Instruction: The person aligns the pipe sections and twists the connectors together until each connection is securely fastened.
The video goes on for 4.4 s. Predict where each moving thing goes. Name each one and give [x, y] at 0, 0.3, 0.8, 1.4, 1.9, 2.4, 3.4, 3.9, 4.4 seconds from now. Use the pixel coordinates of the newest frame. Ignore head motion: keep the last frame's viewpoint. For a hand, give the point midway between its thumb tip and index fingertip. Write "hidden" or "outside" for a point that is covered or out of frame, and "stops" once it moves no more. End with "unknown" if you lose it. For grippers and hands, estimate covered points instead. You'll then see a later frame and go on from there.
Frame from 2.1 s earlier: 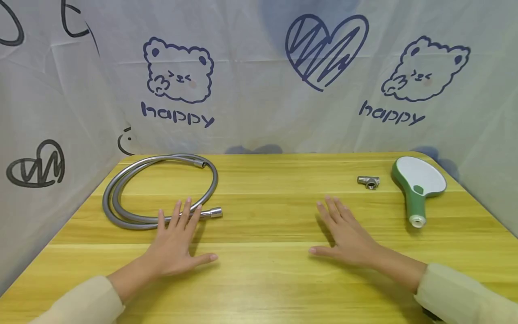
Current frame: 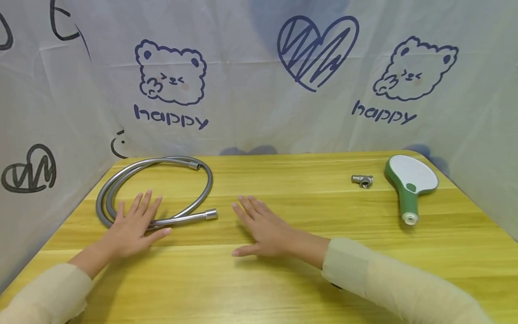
left hand: [169, 210] [163, 206] [153, 198] [138, 193] [136, 193] [132, 194] [125, 197] unknown

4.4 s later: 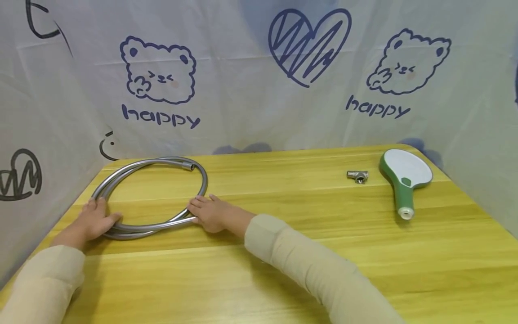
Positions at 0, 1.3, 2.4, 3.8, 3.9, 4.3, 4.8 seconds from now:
coiled silver shower hose: [148, 198] [154, 199] [160, 201] [163, 202] [163, 202] [166, 203] [169, 203]
left hand: [117, 201] [124, 203] [128, 205] [133, 207] unknown

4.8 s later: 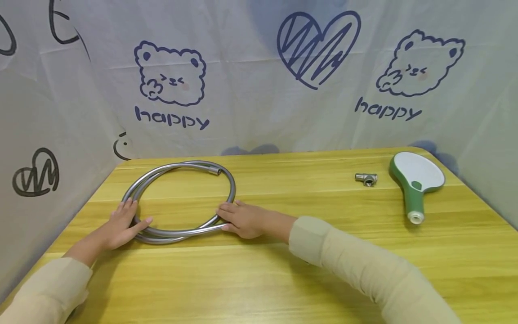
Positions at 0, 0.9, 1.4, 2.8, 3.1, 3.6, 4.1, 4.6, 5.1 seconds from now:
coiled silver shower hose: [178, 202] [187, 204] [190, 205] hidden [197, 207] hidden hidden hidden [207, 209]
left hand: [149, 207] [158, 209] [162, 210] unknown

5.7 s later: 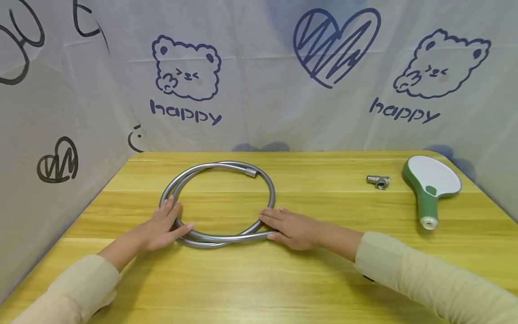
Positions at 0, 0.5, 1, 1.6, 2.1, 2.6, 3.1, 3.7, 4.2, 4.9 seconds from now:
coiled silver shower hose: [219, 205] [220, 206] [223, 207] [227, 209] [228, 209] [229, 209] [235, 209] [240, 208] hidden hidden

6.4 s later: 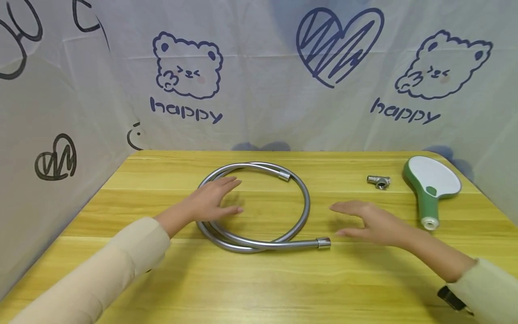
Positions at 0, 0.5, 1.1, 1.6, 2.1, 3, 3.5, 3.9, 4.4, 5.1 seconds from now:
left hand: [241, 193] [255, 185] [265, 171] [269, 165] [272, 165] [276, 170] [279, 178] [279, 181] [277, 180] [276, 178]
right hand: [327, 217] [353, 207] [379, 202] [395, 206] [403, 208] [414, 204] [420, 211] [403, 210] [398, 208] [375, 204]

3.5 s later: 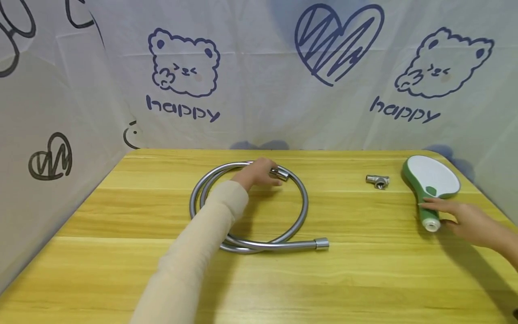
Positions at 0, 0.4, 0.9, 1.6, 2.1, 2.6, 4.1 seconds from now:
green and white shower head: [431, 186] [430, 185] [429, 187] [423, 193] [419, 194] [415, 195] [410, 197]
right hand: [419, 211] [402, 210] [396, 208] [374, 204] [362, 202] [355, 198] [351, 192]

